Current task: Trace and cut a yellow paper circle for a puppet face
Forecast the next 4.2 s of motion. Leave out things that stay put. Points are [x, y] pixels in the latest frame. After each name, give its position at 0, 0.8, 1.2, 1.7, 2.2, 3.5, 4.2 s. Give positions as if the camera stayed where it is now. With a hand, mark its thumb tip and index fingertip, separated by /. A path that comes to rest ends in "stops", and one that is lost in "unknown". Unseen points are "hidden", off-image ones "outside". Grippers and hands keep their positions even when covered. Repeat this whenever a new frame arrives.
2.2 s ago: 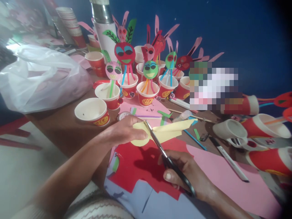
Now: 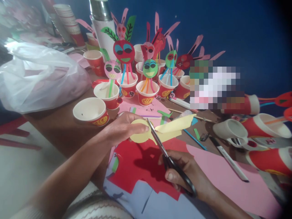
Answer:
yellow paper sheet: [172, 128] [172, 129] [172, 128] [172, 131] [173, 132] [163, 126] [165, 128]
left hand: [148, 129]/[147, 133] [150, 130]/[149, 135] [149, 129]/[149, 135] [148, 130]/[146, 137] [148, 133]/[149, 138] [148, 130]/[153, 131] [146, 133]/[147, 137]

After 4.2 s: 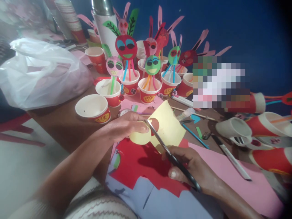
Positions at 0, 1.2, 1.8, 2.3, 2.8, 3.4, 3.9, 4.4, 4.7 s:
black-handled scissors: [169, 153] [170, 154] [180, 140] [198, 135] [212, 124] [185, 131] [177, 137] [177, 141] [178, 142]
yellow paper circle: [141, 134] [141, 135] [144, 138] [172, 166] [186, 148] [169, 135] [165, 137] [163, 140] [165, 141]
left hand: [148, 130]/[149, 134] [149, 131]/[148, 136] [155, 135]/[154, 140] [182, 165]/[181, 170] [194, 141]/[184, 147] [175, 126]/[170, 129] [168, 129]/[164, 132] [166, 134]/[166, 136] [169, 135]/[166, 138]
right hand: [169, 176]/[160, 159] [167, 175]/[164, 164] [176, 155]/[174, 150] [184, 161]/[186, 139] [195, 143]/[196, 128] [180, 151]/[181, 135] [174, 163]/[176, 137] [173, 164]/[175, 138] [173, 167]/[175, 141]

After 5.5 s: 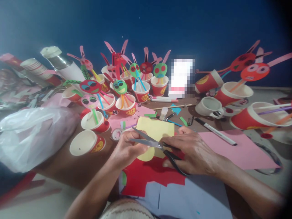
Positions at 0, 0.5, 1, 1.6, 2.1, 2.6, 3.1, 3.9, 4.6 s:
black-handled scissors: [163, 147] [163, 147] [171, 134] [166, 139] [162, 146] [157, 164] [157, 164] [159, 167] [159, 167]
yellow paper circle: [146, 152] [144, 151] [145, 148] [140, 140] [130, 127] [133, 126] [142, 131] [162, 149] [150, 156]
left hand: [149, 146]/[150, 148] [147, 149]/[152, 145] [148, 138]/[148, 143] [143, 132]/[143, 137] [127, 125]/[129, 127] [129, 125]/[131, 128] [138, 130]/[142, 135] [153, 153]/[153, 159] [145, 152]/[144, 156]
right hand: [165, 164]/[161, 147] [165, 166]/[160, 143] [169, 148]/[169, 137] [165, 151]/[162, 137] [172, 153]/[166, 145] [177, 162]/[162, 160] [173, 161]/[169, 164] [164, 140]/[170, 147] [154, 151]/[156, 156]

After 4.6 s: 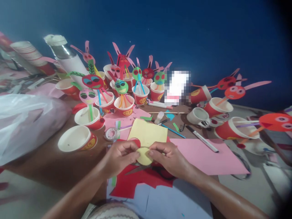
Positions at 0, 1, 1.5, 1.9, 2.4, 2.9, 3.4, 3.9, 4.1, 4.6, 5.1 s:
black-handled scissors: [151, 168] [166, 131] [164, 131] [169, 137] [166, 148] [167, 144] [166, 142] [167, 143] [168, 142] [165, 142] [165, 141]
yellow paper circle: [145, 156] [120, 144] [118, 144] [122, 148] [128, 155] [136, 153] [139, 150] hidden hidden hidden hidden
yellow paper sheet: [148, 134] [148, 134] [149, 141] [151, 149] [152, 168] [153, 163] [155, 164] stops
left hand: [140, 153]/[139, 156] [116, 142]/[117, 144] [114, 143]/[115, 143] unknown
right hand: [149, 152]/[149, 158] [167, 137]/[167, 137] [165, 133]/[165, 131] [169, 140]/[173, 143] [171, 149]/[168, 152] [171, 144]/[167, 144] [166, 144]/[163, 139] [163, 144]/[161, 137] [163, 145]/[164, 139] [166, 144]/[165, 142] [167, 143]/[165, 142]

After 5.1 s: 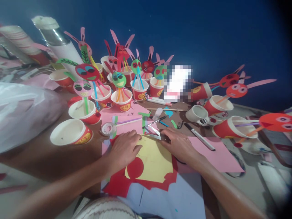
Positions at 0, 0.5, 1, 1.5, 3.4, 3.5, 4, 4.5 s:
black-handled scissors: [162, 137] [163, 137] [162, 138] [191, 125] [177, 128] [167, 136] [169, 129] [186, 124]
yellow paper circle: hidden hidden hidden [130, 144] hidden hidden [138, 151] [137, 144]
yellow paper sheet: [151, 159] [152, 159] [150, 160] [163, 135] [154, 145] [151, 155] [143, 184] [143, 184]
red paper sheet: [128, 183] [128, 183] [128, 183] [128, 183] [150, 201] [154, 199] [151, 171] [147, 162]
left hand: [140, 145]/[141, 142] [140, 143]/[139, 144] [137, 142]/[138, 146] [125, 140]/[126, 142] [126, 181]/[125, 197] [128, 179]/[131, 192] [137, 147]/[136, 150] [137, 139]/[138, 139]
right hand: [164, 139]/[162, 139] [166, 139]/[163, 138] [165, 140]/[162, 141] [183, 127]/[187, 128] [171, 133]/[172, 132] [164, 139]/[165, 141] [163, 133]/[170, 135] [179, 125]/[182, 126]

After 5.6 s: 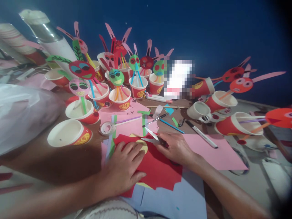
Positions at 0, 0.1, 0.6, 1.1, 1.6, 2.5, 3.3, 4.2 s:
small glue bottle: [158, 111] [158, 111] [158, 111] [157, 112] [168, 105] stops
purple straw: [127, 120] [127, 120] [127, 120] [127, 120] [127, 120] hidden [149, 118] [145, 120]
thin black and clear pen: [155, 120] [155, 120] [155, 120] [155, 120] [155, 120] hidden [156, 133] [157, 133]
left hand: [145, 173]/[147, 152] [145, 171]/[146, 154] [144, 164]/[147, 153] [143, 158]/[147, 154] [143, 155]/[147, 151] [144, 109]/[152, 105] [139, 113]/[143, 113] [136, 112]/[140, 115]
right hand: [158, 142]/[161, 145] [160, 140]/[161, 141] [160, 143]/[161, 139] [155, 115]/[156, 112] [166, 107]/[166, 101] [156, 122]/[154, 117] [158, 122]/[156, 121] [152, 114]/[153, 113]

